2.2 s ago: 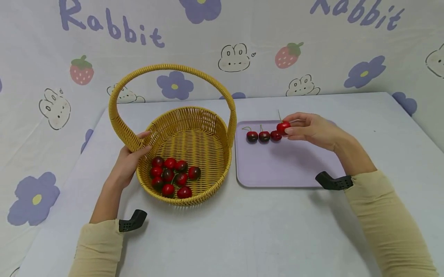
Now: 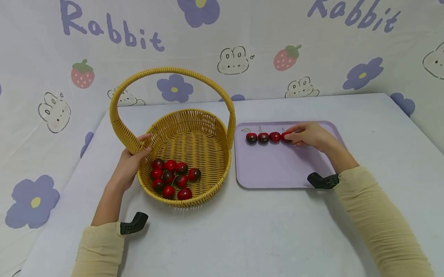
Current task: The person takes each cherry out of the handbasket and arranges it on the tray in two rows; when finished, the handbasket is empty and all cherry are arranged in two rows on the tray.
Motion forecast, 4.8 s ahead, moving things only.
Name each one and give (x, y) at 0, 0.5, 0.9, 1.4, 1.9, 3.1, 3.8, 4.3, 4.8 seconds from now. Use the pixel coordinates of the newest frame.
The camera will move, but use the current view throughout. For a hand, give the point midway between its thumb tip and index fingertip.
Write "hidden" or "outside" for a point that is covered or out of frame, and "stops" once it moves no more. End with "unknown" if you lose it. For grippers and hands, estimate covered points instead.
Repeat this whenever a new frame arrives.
right hand: (283, 137) (285, 134) (289, 129) (278, 134) (256, 146) (194, 170) (188, 187) stops

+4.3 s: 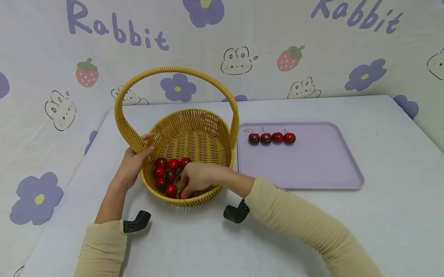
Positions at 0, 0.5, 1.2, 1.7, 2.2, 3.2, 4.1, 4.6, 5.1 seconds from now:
red cherry with stem: (185, 195) (186, 191) (196, 172) (214, 163) (243, 155) (293, 134) (301, 140) stops
right hand: (190, 190) (192, 187) (201, 170) (216, 161) (244, 154) (289, 133) (297, 137) stops

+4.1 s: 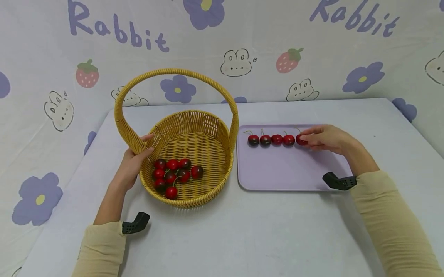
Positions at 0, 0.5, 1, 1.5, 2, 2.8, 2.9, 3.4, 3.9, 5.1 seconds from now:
right hand: (297, 138) (296, 138) (296, 137) (296, 137) (299, 135) (297, 131) (293, 134) (267, 146) (238, 160) (200, 170)

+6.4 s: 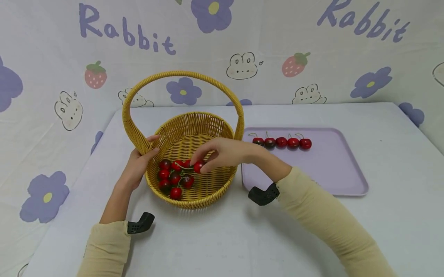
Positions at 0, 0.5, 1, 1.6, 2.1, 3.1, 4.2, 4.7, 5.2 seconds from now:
red and dark cherry with stem: (200, 167) (212, 164) (235, 159) (267, 146) (294, 128) (318, 134) (318, 146) stops
right hand: (204, 166) (216, 162) (236, 159) (266, 144) (291, 127) (313, 131) (312, 142) (313, 142) (318, 137)

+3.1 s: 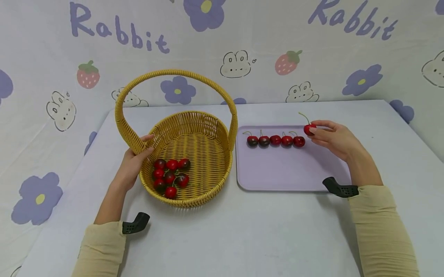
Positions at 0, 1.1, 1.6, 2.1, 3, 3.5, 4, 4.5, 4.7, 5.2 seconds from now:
red and dark cherry with stem: (310, 130) (311, 142) stops
right hand: (306, 128) (305, 139) (306, 138) (311, 133) (295, 124) (283, 125) (259, 139) (230, 150) (220, 152) (198, 160)

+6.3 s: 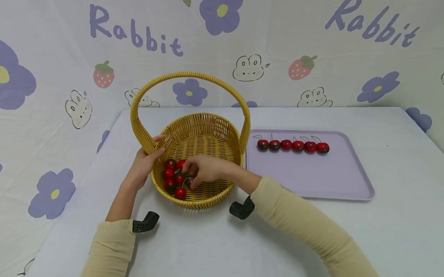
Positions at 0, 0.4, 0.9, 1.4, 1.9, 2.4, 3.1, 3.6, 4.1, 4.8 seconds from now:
red and dark cherry with stem: (191, 182) (192, 179) (199, 163) (211, 159) (237, 156) (267, 156) (301, 135) (310, 133) (318, 129) (334, 134)
right hand: (195, 176) (195, 174) (201, 162) (213, 158) (236, 154) (263, 152) (296, 133) (303, 130) (314, 127) (328, 132)

